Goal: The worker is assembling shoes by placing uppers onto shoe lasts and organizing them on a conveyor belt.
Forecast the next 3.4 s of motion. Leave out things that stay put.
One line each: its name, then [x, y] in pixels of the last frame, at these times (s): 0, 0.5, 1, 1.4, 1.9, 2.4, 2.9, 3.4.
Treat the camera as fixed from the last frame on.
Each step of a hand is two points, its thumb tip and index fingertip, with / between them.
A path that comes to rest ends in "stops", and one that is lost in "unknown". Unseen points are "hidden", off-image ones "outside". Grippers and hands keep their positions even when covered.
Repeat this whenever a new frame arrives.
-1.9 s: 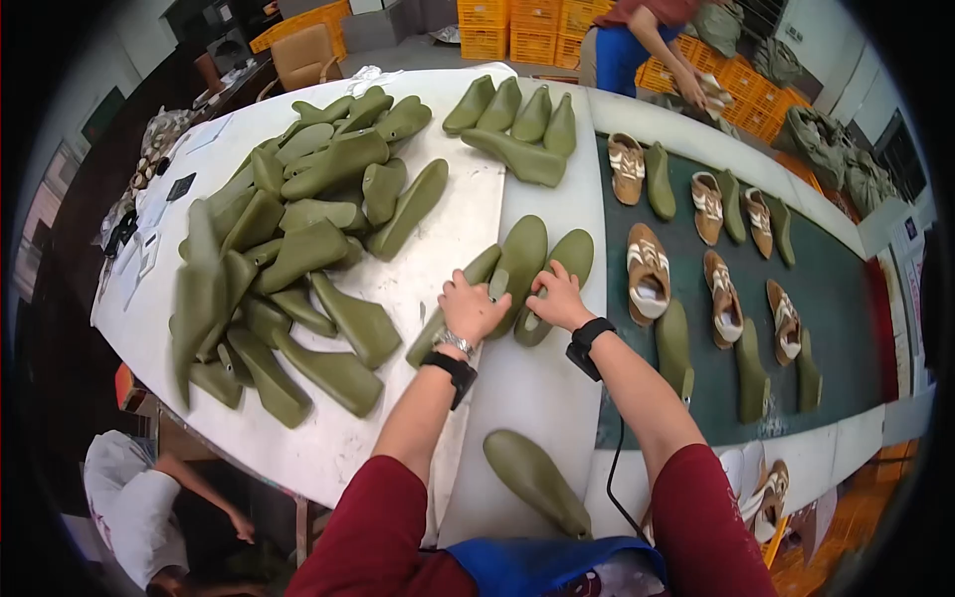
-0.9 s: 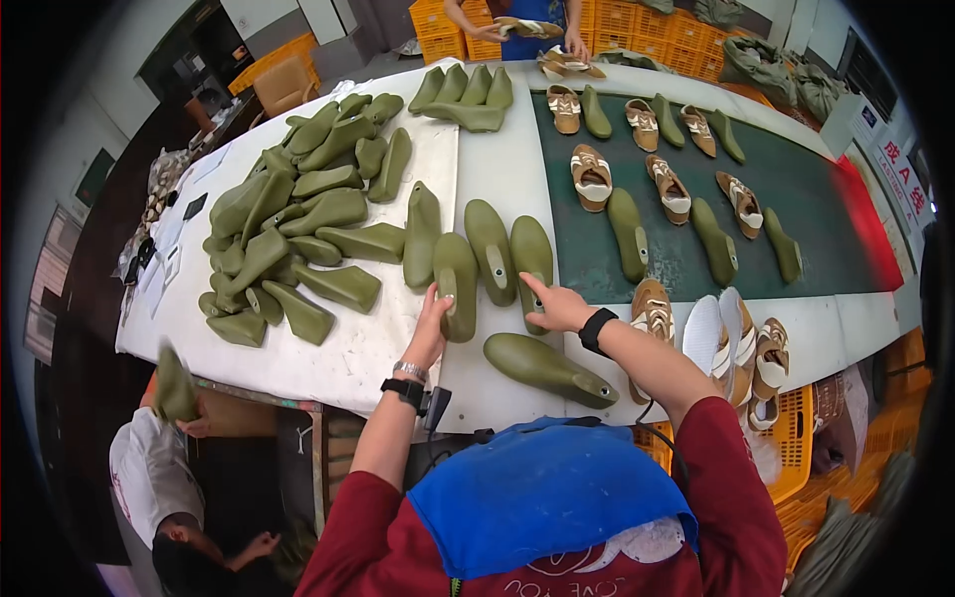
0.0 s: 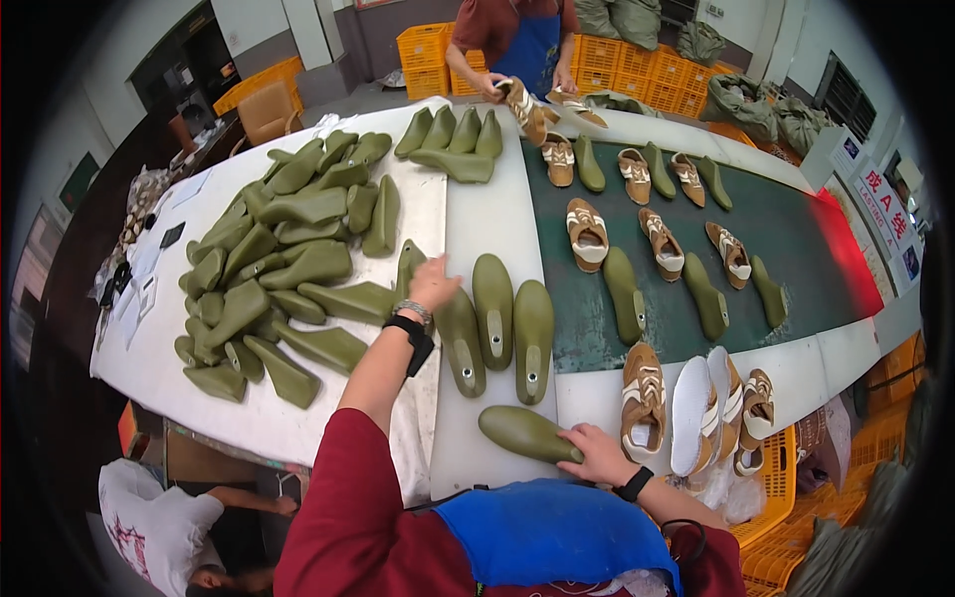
green shoe last: [530, 434] [501, 429] [504, 423] [497, 425] [519, 424] [532, 463] [530, 459] [603, 458]
green shoe last: [412, 275] [408, 314] [405, 355] [404, 387] [425, 380] [425, 377] [415, 369] [414, 372]
left hand: [460, 275]/[445, 256] [396, 266]/[383, 263] [398, 393]/[407, 379] [432, 404]/[419, 390] [438, 398]/[440, 388] [439, 395]/[438, 385] [436, 392]/[421, 373] [433, 406]/[423, 384]
right hand: [563, 464]/[563, 434] [544, 464]/[544, 433] [548, 460]/[546, 429] [540, 463]/[538, 432] [557, 463]/[545, 432] [585, 487]/[561, 463] [583, 483]/[559, 457] [628, 447]/[614, 428]

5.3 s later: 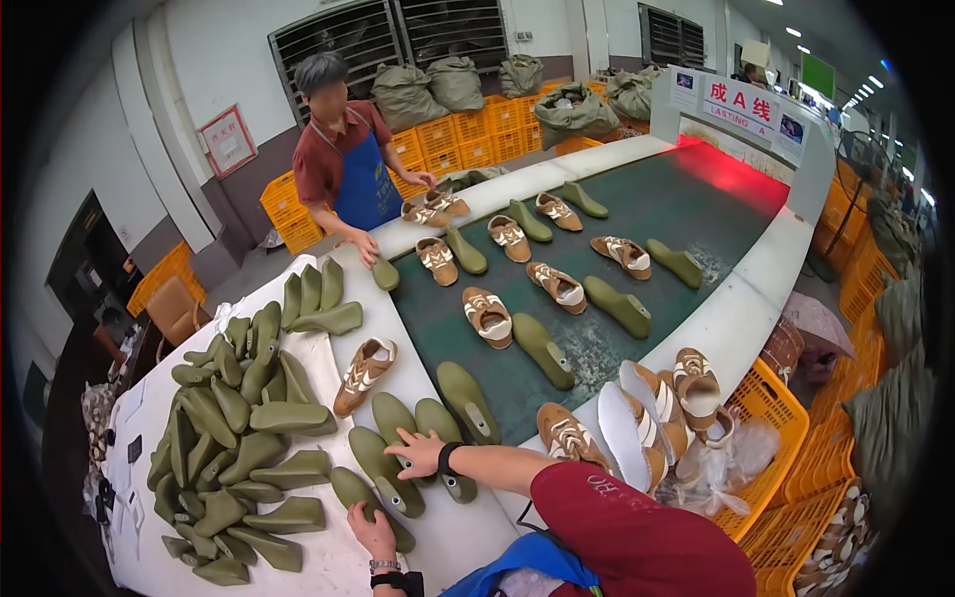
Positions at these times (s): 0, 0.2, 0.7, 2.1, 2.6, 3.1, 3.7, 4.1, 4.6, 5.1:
brown and white shoe upper: [571, 440] [571, 440] [571, 440] [571, 466] [568, 463] [567, 461] [548, 464] [551, 456] [536, 470] [568, 463]
left hand: [377, 513]/[364, 505] [377, 516]/[365, 507] [369, 508]/[357, 498] [462, 470]/[446, 456] [455, 456]/[422, 458] [454, 469]/[435, 474] [448, 497]/[430, 490] [360, 486]/[345, 476] [390, 488]/[372, 480] [388, 563]/[368, 566]
right hand: [402, 478]/[388, 451] [407, 492]/[392, 466] [540, 479]/[533, 466] [586, 518]/[586, 506] [580, 522]/[579, 509] [575, 520]/[575, 507] [564, 524]/[562, 512] [559, 519]/[561, 506] [565, 524]/[558, 513] [596, 514]/[591, 506]

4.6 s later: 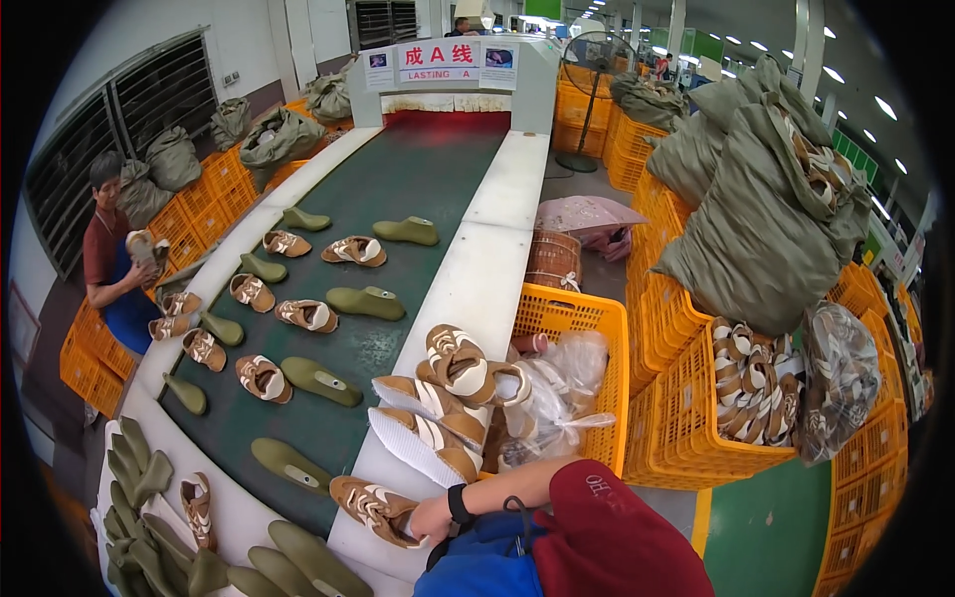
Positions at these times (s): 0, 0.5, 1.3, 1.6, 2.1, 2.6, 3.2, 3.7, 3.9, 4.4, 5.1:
brown and white shoe upper: [380, 510] [399, 489] [396, 488] [388, 495] [388, 504] [393, 503] [370, 504] [238, 441] stops
right hand: [436, 543]/[424, 537] [451, 522]/[444, 516] [452, 522]/[444, 516] [438, 529]/[423, 520] [442, 525]/[431, 523] [451, 527]/[448, 512] [396, 522]/[381, 507] [268, 473]/[246, 453] [302, 455]/[279, 433] [307, 467]/[291, 445] [471, 414]/[474, 400]

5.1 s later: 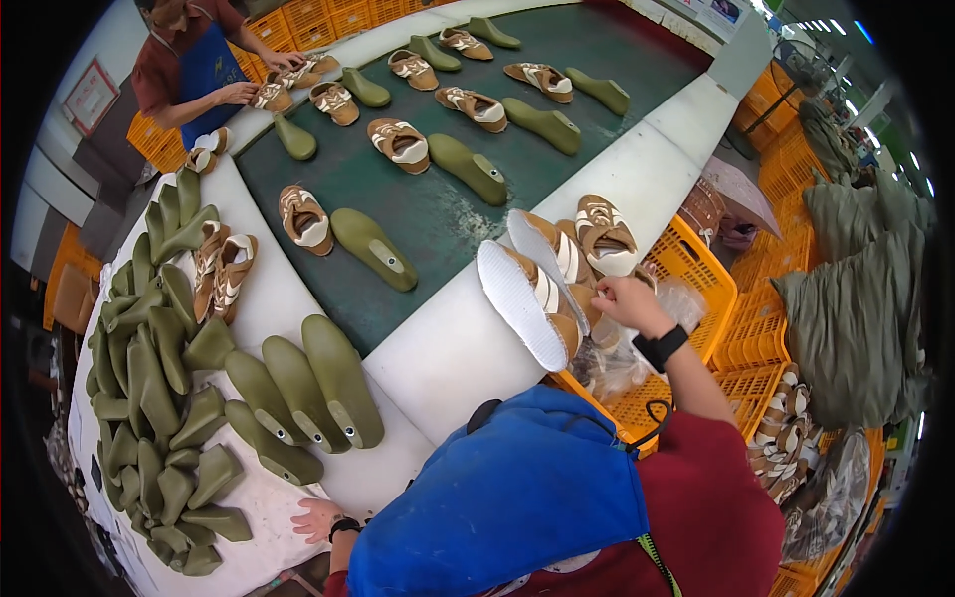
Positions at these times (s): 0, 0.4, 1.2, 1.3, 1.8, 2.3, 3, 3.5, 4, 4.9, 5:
brown and white shoe upper: [528, 304] [528, 304] [521, 304] [522, 302] [502, 287] [503, 300] stops
brown and white shoe upper: [555, 269] [556, 272] [394, 359] [372, 373] [372, 373] [383, 366] [445, 332] stops
brown and white shoe upper: [604, 234] [604, 234] [604, 234] [604, 234] [604, 234] [604, 234] [603, 216] [561, 234] [544, 267] stops
brown and white shoe upper: [610, 269] [610, 269] [610, 269] [610, 269] [610, 269] [610, 269] [610, 269] [610, 269] [616, 267] [596, 245] [579, 248]
right hand: [596, 299]/[603, 287] [579, 305]/[595, 279] [518, 337]/[512, 310] [542, 315]/[546, 282] [526, 333]/[516, 311] [400, 399]/[385, 400] [621, 248]/[621, 233] [600, 283]/[596, 268] [634, 300]/[639, 293] [613, 284]/[612, 265] [574, 258]/[572, 236]

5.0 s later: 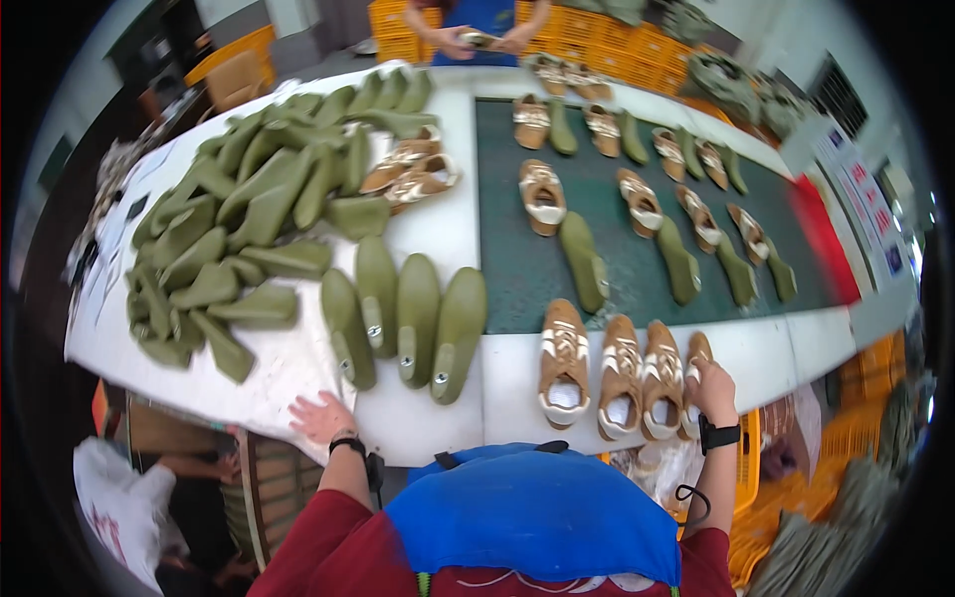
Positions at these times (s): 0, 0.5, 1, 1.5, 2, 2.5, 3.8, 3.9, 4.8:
green shoe last: [458, 333] [467, 333] [463, 343] [464, 343] [464, 343] [464, 343] [464, 343] [464, 343] [470, 353]
bunch of brown and white shoe uppers: [410, 172] [410, 172] [410, 172] [431, 189] [437, 210] [462, 220] [738, 374] stops
left hand: [320, 394]/[295, 399] [334, 388]/[308, 393] [377, 332]/[343, 310] [401, 345]/[372, 318] [396, 347]/[368, 317] [392, 342]/[368, 314] [369, 334]/[352, 322] [370, 333]/[353, 318] [399, 329]/[382, 300]
right hand: [688, 384]/[697, 367] [435, 345]/[439, 304] [452, 306]/[440, 287] [454, 183]/[414, 145] [467, 245]/[433, 201] [479, 228]/[471, 217] [723, 400]/[742, 370] [743, 378]/[756, 358] [450, 380]/[458, 356]

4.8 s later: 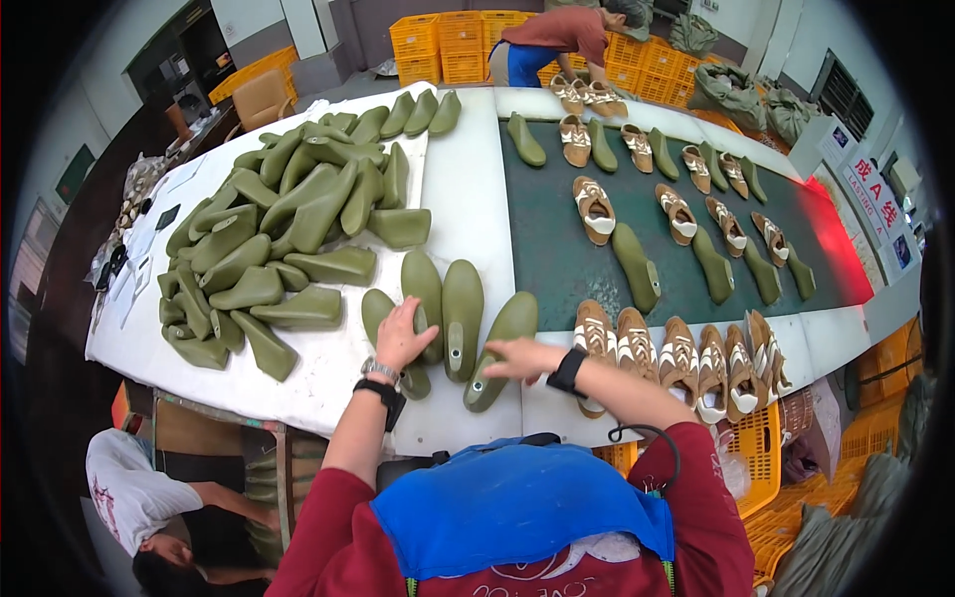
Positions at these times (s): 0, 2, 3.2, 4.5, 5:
green shoe last: [422, 303] [416, 367] stops
green shoe last: [392, 343] hidden [370, 367] [461, 182] [464, 167]
left hand: [434, 329]/[417, 303] [353, 334]/[357, 303] [389, 394]/[359, 370] [458, 187]/[462, 163] [376, 217]/[370, 193]
right hand: [485, 371]/[490, 351] [469, 383]/[464, 354] [463, 380]/[463, 350] [458, 389]/[460, 365] [456, 383]/[459, 361]

